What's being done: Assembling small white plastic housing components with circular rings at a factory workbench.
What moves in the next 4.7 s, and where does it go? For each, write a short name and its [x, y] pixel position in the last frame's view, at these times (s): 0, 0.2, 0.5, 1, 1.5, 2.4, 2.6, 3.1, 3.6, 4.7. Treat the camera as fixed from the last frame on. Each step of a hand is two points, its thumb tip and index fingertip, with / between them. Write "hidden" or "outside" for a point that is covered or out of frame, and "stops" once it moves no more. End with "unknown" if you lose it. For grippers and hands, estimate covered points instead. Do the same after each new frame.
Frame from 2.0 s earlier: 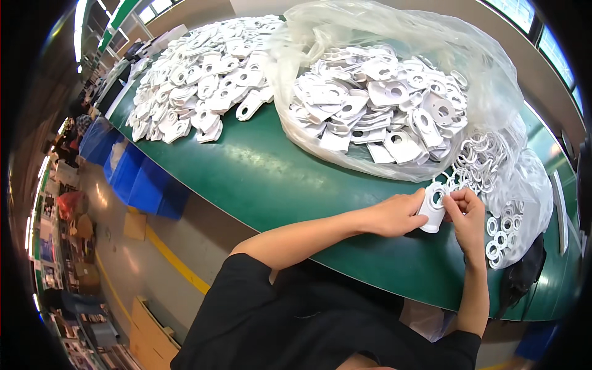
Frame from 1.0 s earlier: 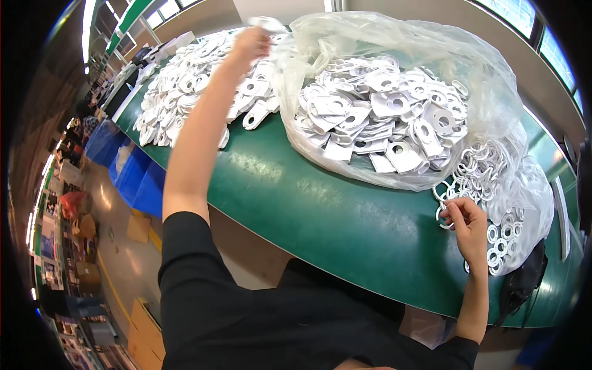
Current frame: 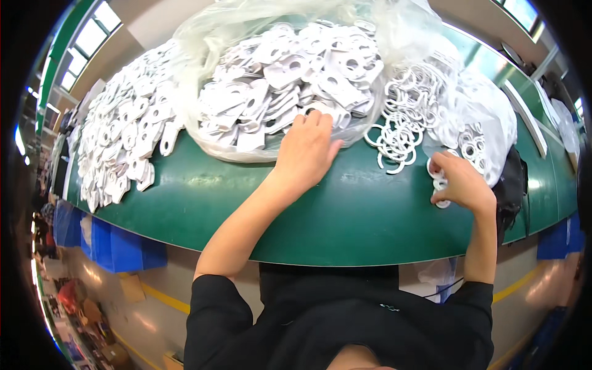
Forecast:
white plastic housing: [322, 115] [321, 116] [345, 142] [383, 160] [353, 165] [352, 160] [352, 157] [364, 165] [373, 183] [370, 185]
white plastic ring: [436, 167] [444, 162] [437, 120] [389, 147] [355, 151] [353, 148] [352, 145] [368, 153] [379, 175] [377, 173]
white C-shaped clip ring: hidden hidden hidden hidden hidden [410, 110] [420, 103] [395, 145] [380, 176] [377, 174]
left hand: [336, 143]/[330, 121] [327, 140]/[321, 118] [338, 164]/[350, 130] [381, 178]/[375, 142] [355, 147]/[367, 145] [364, 162]/[364, 148] [362, 163]/[362, 143] [366, 180]/[373, 150] [368, 192]/[382, 162] [371, 171]/[369, 166]
right hand: [437, 199]/[438, 173] [442, 172]/[442, 159] [440, 119]/[434, 110] [394, 142]/[387, 118] [400, 140]/[409, 138] [424, 111]/[420, 107] [430, 109]/[427, 105] [400, 138]/[389, 128] [387, 170]/[368, 161] [380, 160]/[377, 159]

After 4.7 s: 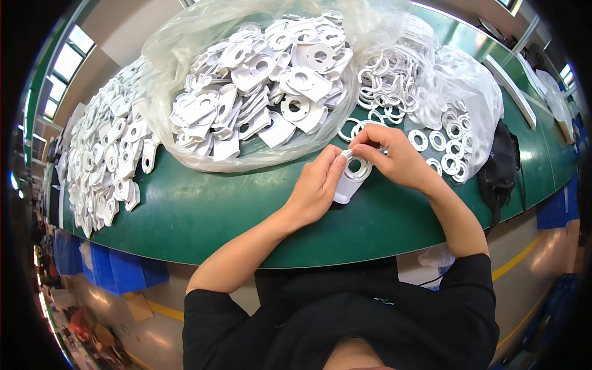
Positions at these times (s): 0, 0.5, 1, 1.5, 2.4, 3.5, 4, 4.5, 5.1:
white plastic housing: [351, 178] [358, 149] [360, 176] [370, 149] [351, 158] hidden hidden hidden hidden
white plastic housing: hidden hidden hidden hidden hidden hidden [251, 120] [307, 136] [339, 188]
white plastic ring: [355, 166] [354, 139] [352, 170] [366, 137] [351, 146] hidden hidden hidden hidden
white plastic ring: [417, 141] [417, 141] [417, 141] [417, 141] [417, 141] [417, 141] [417, 141] [416, 131] [347, 178]
white C-shaped clip ring: [356, 166] [354, 138] [352, 170] [365, 136] [351, 146] hidden hidden hidden hidden
left hand: [348, 164]/[347, 159] [347, 155]/[344, 146] [346, 154]/[338, 164] [362, 180]/[360, 161] [339, 169]/[341, 165] [170, 98]/[164, 84] [248, 135]/[247, 135] [287, 119]/[289, 122] [346, 167]/[358, 179]
right hand: [357, 152]/[354, 150] [367, 130]/[361, 129] [359, 153]/[357, 155] [373, 121]/[376, 134] [362, 134]/[361, 152] [365, 138]/[370, 143] [411, 120]/[415, 113] [418, 132]/[414, 120] [352, 176]/[343, 163]

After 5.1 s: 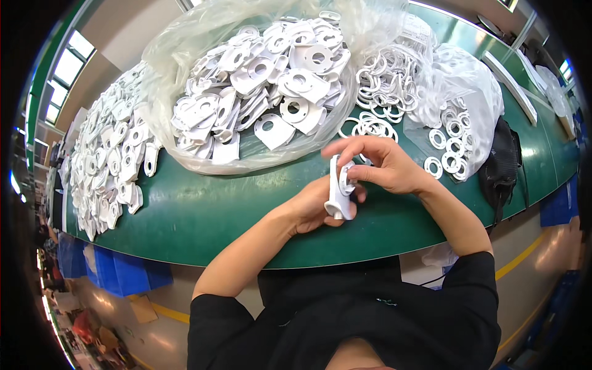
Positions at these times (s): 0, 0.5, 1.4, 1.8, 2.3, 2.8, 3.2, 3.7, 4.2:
white plastic housing: [339, 188] [350, 197] [330, 166] [322, 157] [304, 151] [321, 154] [341, 163] [343, 165] [345, 175]
white plastic ring: [347, 179] [353, 181] [328, 153] [318, 144] [299, 140] [317, 142] [339, 150] [343, 152] [349, 163]
white C-shaped clip ring: hidden hidden [374, 124] [370, 128] [344, 146] [354, 154] [352, 147] [344, 152] [350, 163]
left hand: [346, 168]/[359, 179] [351, 171]/[367, 184] [331, 150]/[342, 150] [339, 155]/[334, 143] [328, 149]/[317, 137] [338, 159]/[329, 138] [345, 174]/[345, 141] [347, 171]/[350, 145] [351, 176]/[354, 155]
right hand: [352, 176]/[343, 163] [354, 171]/[350, 164] [386, 117]/[385, 111] [384, 114]/[384, 119] [349, 161]/[344, 158] [358, 138]/[355, 135] [362, 135]/[358, 121] [354, 142]/[368, 139] [353, 143]/[351, 144]

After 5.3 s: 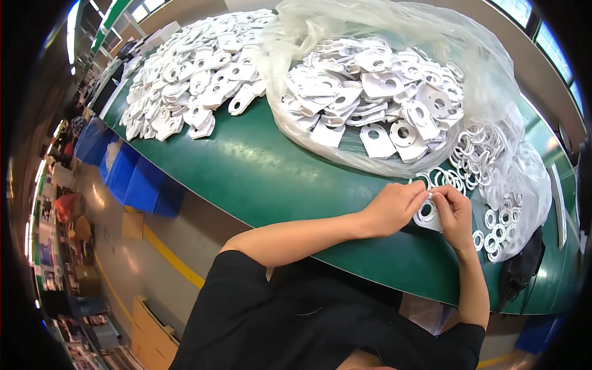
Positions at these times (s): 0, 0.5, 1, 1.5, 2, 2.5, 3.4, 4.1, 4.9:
white plastic housing: [427, 213] [432, 194] [427, 192] hidden hidden hidden hidden hidden hidden
white plastic housing: [377, 141] [377, 141] [377, 141] [377, 141] [377, 141] [381, 139] [409, 172] [400, 156] [420, 189]
white plastic ring: [426, 210] [434, 186] [432, 182] hidden hidden hidden hidden hidden hidden
white plastic ring: [490, 218] [490, 218] [490, 218] [490, 218] [490, 218] [489, 218] [444, 188] [405, 146] [429, 180]
white C-shaped clip ring: [426, 209] [434, 185] [432, 181] hidden hidden hidden hidden hidden hidden
white C-shaped clip ring: hidden hidden hidden [412, 202] [412, 202] [412, 202] [412, 202] [418, 204] [429, 180]
left hand: [426, 194]/[417, 201] [431, 202]/[423, 183] [425, 204]/[418, 183] [227, 17]/[225, 24] [377, 135]/[373, 119] [384, 150]/[374, 134] [413, 156]/[419, 158] [401, 144]/[405, 143] [422, 204]/[429, 175]
right hand: [435, 196]/[431, 197] [440, 190]/[438, 191] [436, 194]/[437, 179] [430, 195]/[425, 188] [463, 185]/[464, 178] [486, 217]/[494, 210] [435, 198]/[437, 187] [409, 216]/[420, 211] [443, 185]/[436, 186]

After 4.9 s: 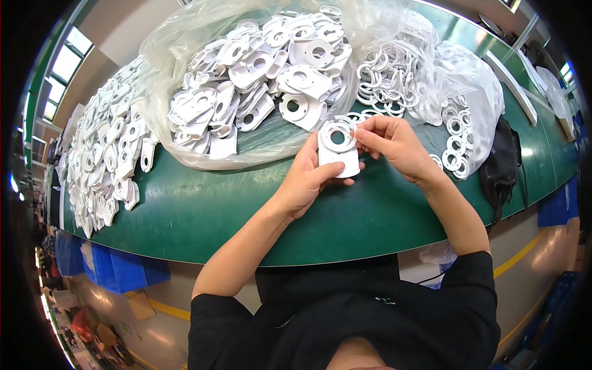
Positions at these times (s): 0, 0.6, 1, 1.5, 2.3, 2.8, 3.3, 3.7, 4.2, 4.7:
white plastic housing: [338, 149] [334, 151] [345, 170] [344, 143] [350, 149] [343, 160] [351, 166] [353, 171] [345, 154] [342, 156]
white plastic ring: [338, 137] [334, 139] [349, 159] [339, 131] [344, 140] [335, 153] [343, 164] [346, 169] [342, 143] [339, 144]
white C-shaped clip ring: [339, 136] [335, 138] [349, 158] [339, 130] [344, 140] [336, 151] [344, 163] [346, 168] [343, 142] [339, 143]
left hand: [343, 164]/[340, 130] [337, 151]/[336, 130] [347, 164]/[345, 154] [330, 143]/[333, 141] [334, 146]/[343, 147] [313, 127]/[335, 154] [328, 140]/[341, 160] [336, 153]/[333, 169] [350, 158]/[335, 145] [348, 161]/[335, 148]
right hand: [358, 133]/[352, 138] [354, 140]/[353, 126] [354, 144]/[349, 140] [357, 129]/[350, 134] [356, 131]/[344, 134] [347, 141]/[335, 149] [348, 144]/[345, 151] [348, 152]/[351, 154] [350, 135]/[348, 142] [349, 144]/[345, 143]

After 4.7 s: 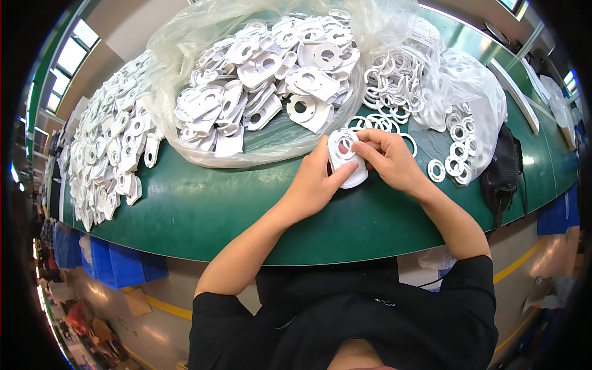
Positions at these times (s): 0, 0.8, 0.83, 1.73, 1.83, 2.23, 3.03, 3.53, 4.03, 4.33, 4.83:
white plastic housing: [260, 68] [260, 68] [260, 68] [286, 84] [329, 129] [324, 138] [358, 164] [358, 163] [360, 169] [363, 149] [363, 172]
white plastic ring: [437, 170] [436, 170] [435, 169] [390, 97] [372, 115] [321, 127] [361, 153] [362, 154] [361, 161] [355, 139] [353, 165]
white C-shaped clip ring: hidden [358, 141] [358, 141] [358, 141] [358, 141] [358, 141] [362, 152] [365, 153] [369, 156] [363, 134] [359, 159]
left hand: [353, 163]/[340, 151] [114, 87]/[119, 87] [122, 84]/[126, 82] [297, 91]/[296, 84] [323, 116]/[334, 113] [317, 128]/[328, 123] [351, 173]/[362, 144] [359, 165]/[364, 145] [357, 149]/[353, 156] [352, 138]/[358, 141] [349, 145]/[344, 159]
right hand: [355, 147]/[350, 146] [438, 183]/[437, 161] [437, 182]/[436, 160] [384, 113]/[388, 86] [373, 129]/[376, 99] [369, 126]/[364, 115] [361, 143]/[356, 136] [364, 135]/[358, 133] [364, 139]/[366, 142] [371, 123]/[362, 125] [359, 145]/[360, 149]

